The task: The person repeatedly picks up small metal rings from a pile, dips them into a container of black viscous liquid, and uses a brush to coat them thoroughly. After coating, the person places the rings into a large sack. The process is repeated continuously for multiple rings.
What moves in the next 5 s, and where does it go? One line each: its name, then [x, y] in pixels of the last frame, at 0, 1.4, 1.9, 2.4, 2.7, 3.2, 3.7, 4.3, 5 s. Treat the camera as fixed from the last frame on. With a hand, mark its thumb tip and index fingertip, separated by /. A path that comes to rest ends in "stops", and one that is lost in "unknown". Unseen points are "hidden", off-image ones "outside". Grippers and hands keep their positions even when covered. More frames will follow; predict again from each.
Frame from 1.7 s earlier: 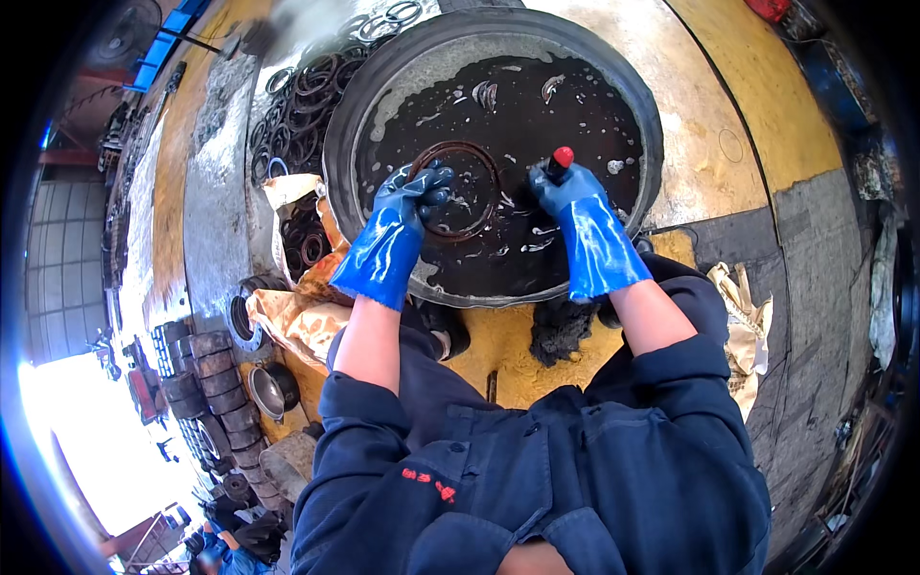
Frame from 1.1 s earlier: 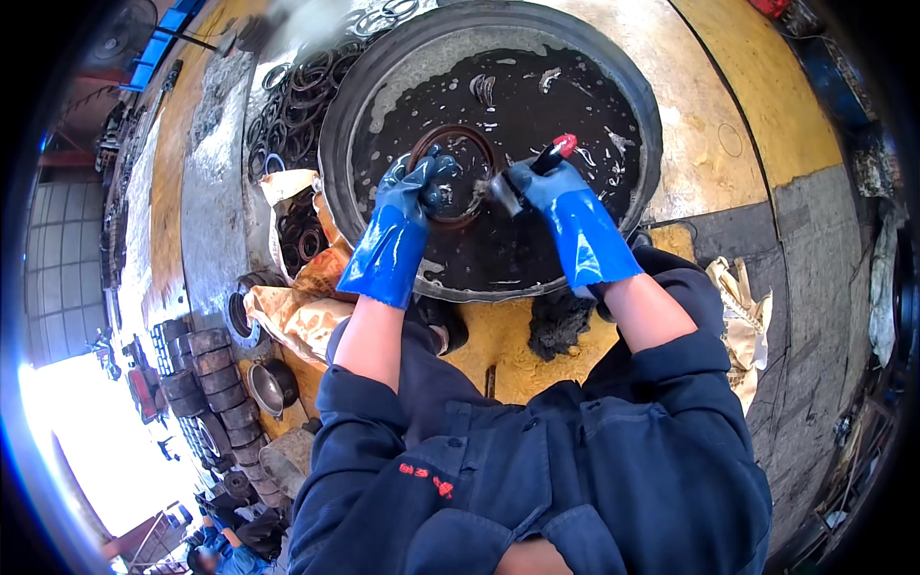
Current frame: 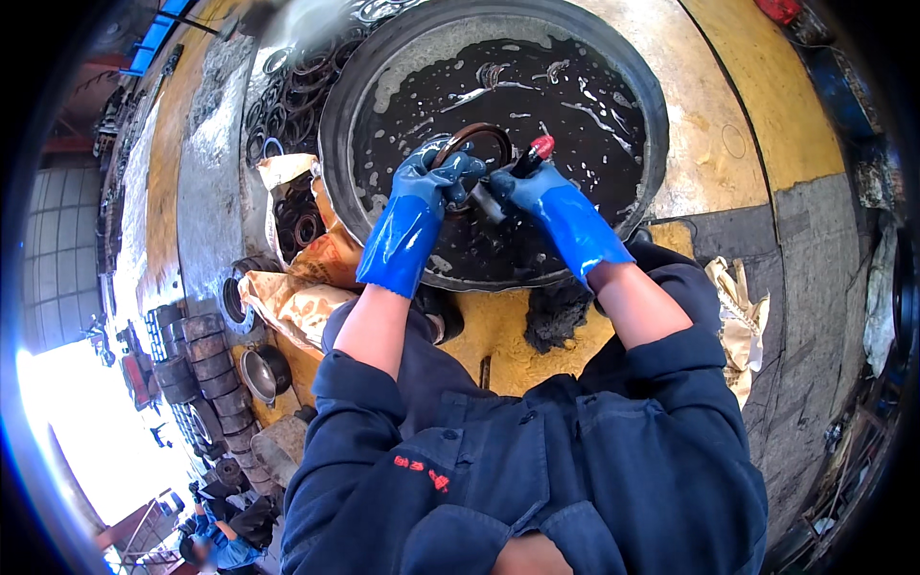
dark brown metal ring: [471, 164] [464, 148] [470, 181] [456, 177] [449, 164] [450, 173] [452, 162] [469, 163] [464, 166]
paintbrush with red-tipped handle: [510, 177] [535, 161] [548, 162] [520, 149] [513, 176] [524, 148] [520, 176] [514, 164] [494, 178]
left hand: [464, 158]/[466, 144] [441, 155]/[429, 133] [464, 170]/[465, 160] [439, 157]/[444, 147] [434, 150]/[437, 137] [431, 153]/[437, 144] [440, 148]/[439, 136] [464, 154]/[468, 142] [453, 161]/[458, 144]
right hand: [492, 171]/[493, 177] [507, 173]/[516, 166] [533, 159]/[544, 151] [508, 153]/[504, 135] [503, 169]/[503, 169] [516, 152]/[514, 140] [513, 163]/[512, 164] [502, 169]/[503, 162] [497, 180]/[495, 160]

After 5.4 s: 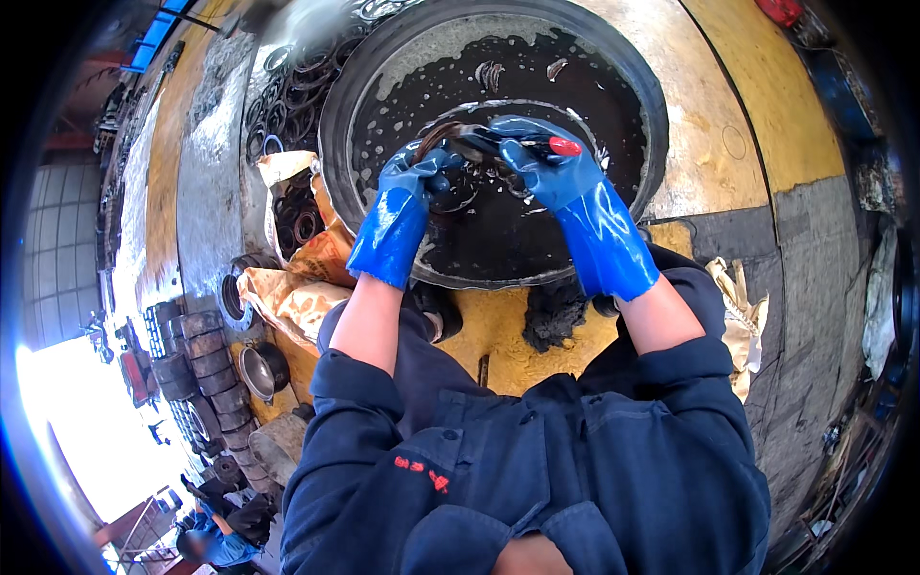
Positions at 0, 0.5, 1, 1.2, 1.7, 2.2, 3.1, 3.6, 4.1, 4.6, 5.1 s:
dark brown metal ring: [446, 164] [449, 156] [460, 141] [467, 155] [449, 179] [445, 163] [465, 156] [451, 164] [448, 152] [444, 170] [440, 160]
paintbrush with red-tipped handle: [515, 145] [524, 172] [530, 166] [526, 169] [549, 150] [515, 161] [499, 181] [495, 178] [496, 184] [525, 147] [547, 146]
left hand: [438, 153]/[440, 142] [433, 144]/[435, 131] [417, 141]/[427, 122] [443, 149]/[423, 115] [436, 158]/[439, 150] [428, 146]/[431, 136] [456, 152]/[460, 141] [450, 155]/[451, 144] [430, 142]/[434, 130] [427, 148]/[433, 140] [426, 145]/[427, 135]
right hand: [505, 151]/[499, 127] [511, 156]/[514, 159] [506, 162]/[507, 166] [518, 172]/[521, 157] [532, 148]/[535, 140] [508, 152]/[510, 149] [493, 161]/[489, 167] [499, 175]/[495, 154] [487, 170]/[487, 171] [521, 152]/[522, 137] unknown

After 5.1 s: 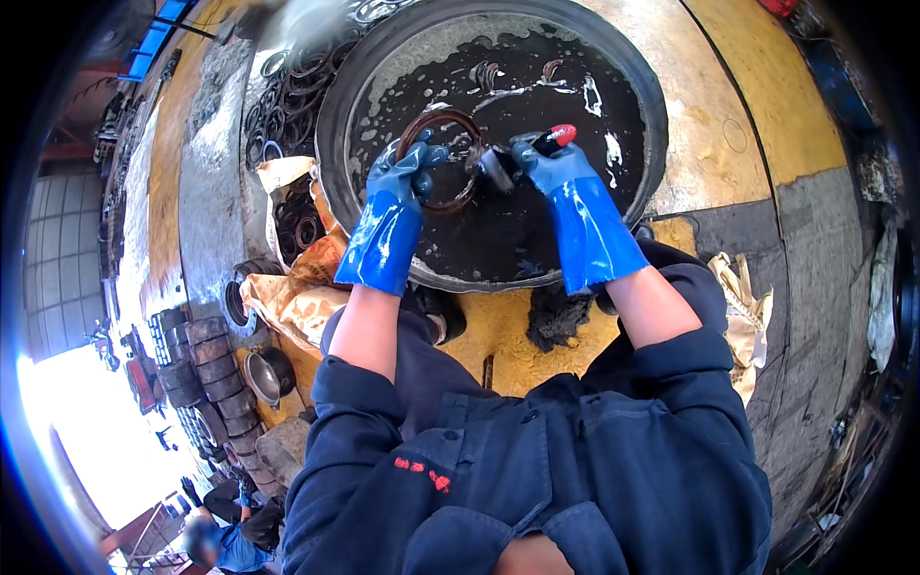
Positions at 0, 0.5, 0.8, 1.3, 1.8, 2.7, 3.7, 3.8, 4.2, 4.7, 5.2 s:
dark brown metal ring: [438, 161] [475, 147] [477, 185] [469, 198] [469, 188] [470, 189] [452, 155] [456, 162] [461, 159] [453, 152] [466, 155]
paintbrush with red-tipped handle: [546, 144] [568, 143] [544, 158] [511, 193] [522, 153] [538, 143] [515, 171] [530, 152] [531, 130] [538, 170] [509, 163]
left hand: [423, 146]/[424, 136] [471, 171]/[477, 146] [462, 176]/[469, 141] [465, 178]/[477, 176] [471, 192]/[480, 177] [455, 166]/[469, 163] [416, 149]/[428, 143] [418, 152]/[431, 146] [440, 154]/[449, 155] [428, 141]/[430, 136] [446, 147]/[446, 141]

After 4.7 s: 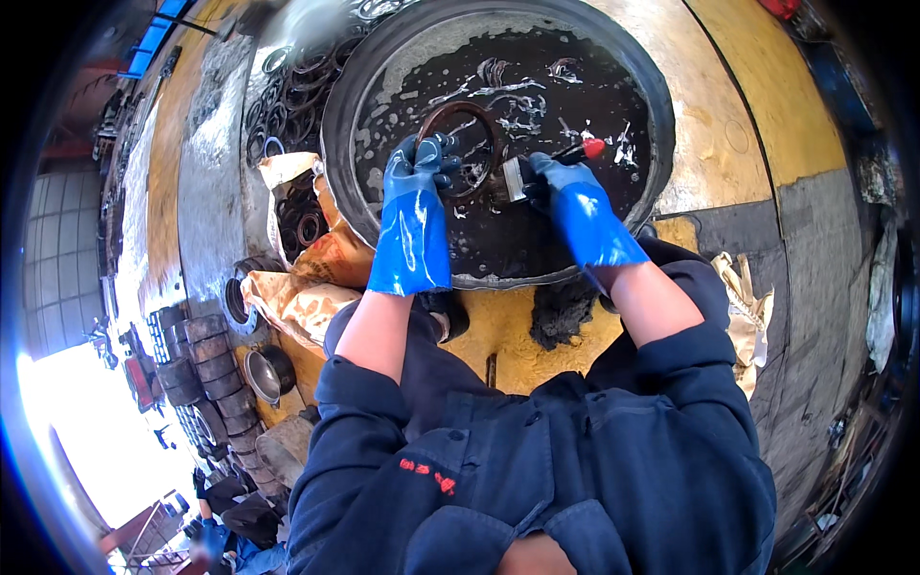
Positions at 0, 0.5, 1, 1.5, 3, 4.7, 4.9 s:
paintbrush with red-tipped handle: [543, 168] [515, 161] [516, 146] [518, 169] [513, 156] [501, 161] [485, 177]
left hand: [434, 138]/[435, 134] [452, 144]/[451, 138] [455, 147]/[454, 138] [438, 140]/[439, 132] [448, 147]/[449, 139] [442, 141]/[449, 134] [441, 141]/[447, 134]
right hand: [531, 156]/[530, 161] [504, 168]/[504, 155] [509, 145]/[508, 122] [499, 160]/[499, 162] [504, 166]/[507, 155] [494, 146]/[487, 149] [486, 186]/[482, 167]

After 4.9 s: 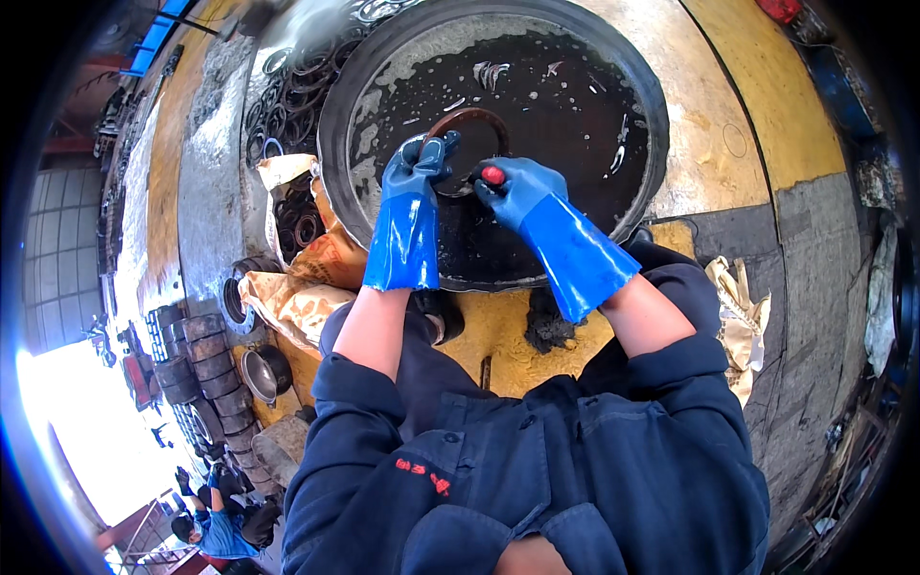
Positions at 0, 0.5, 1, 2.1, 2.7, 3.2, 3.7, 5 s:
dark brown metal ring: [467, 151] [433, 138] [414, 151] [276, 346] [308, 333] hidden hidden hidden
paintbrush with red-tipped handle: [482, 180] [546, 144] [533, 229] [547, 207] [553, 214] [531, 223] [516, 227] [502, 247]
left hand: [438, 143]/[445, 136] [389, 149]/[396, 139] [415, 174]/[415, 157] [286, 347]/[271, 343] [304, 332]/[306, 329] [248, 321]/[248, 308] [474, 148]/[460, 137] [508, 181]/[500, 153]
right hand: [483, 188]/[479, 169] [539, 145]/[537, 127] [528, 225]/[520, 210] [538, 210]/[536, 194] [544, 215]/[541, 200] [526, 224]/[526, 210] [510, 240]/[512, 228] [504, 260]/[510, 248]

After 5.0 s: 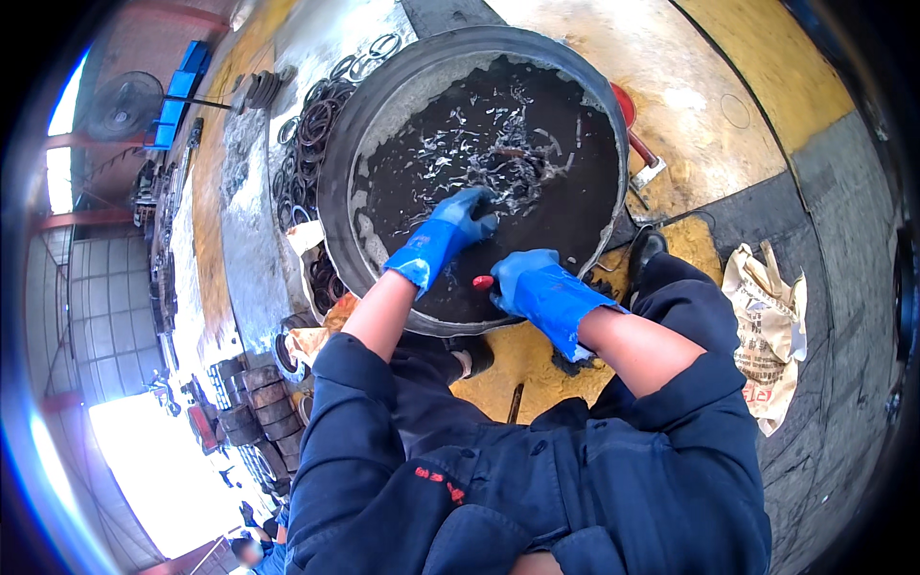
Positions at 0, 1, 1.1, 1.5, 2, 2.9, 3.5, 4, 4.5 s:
paintbrush with red-tipped handle: [496, 285] [497, 289] [496, 289] [496, 286] [497, 252] [470, 195] [477, 194] [541, 190] [456, 243]
dark brown metal ring: hidden hidden hidden hidden [434, 248] [435, 228] [446, 239] [468, 221] [440, 225]
left hand: [495, 220]/[485, 193] [456, 227]/[454, 193] [457, 223]/[452, 189] [444, 260]/[449, 225] [428, 241]/[426, 222] [441, 244]/[442, 230] [452, 244]/[450, 226] [450, 226]/[456, 219] [432, 196]/[451, 196]
right hand: [498, 297]/[506, 284] [499, 299]/[502, 287] [498, 299]/[502, 288] [501, 299]/[505, 286] [499, 274]/[509, 257] [452, 193]/[450, 190] [458, 198]/[461, 188] [523, 180]/[542, 188] [450, 238]/[431, 223]

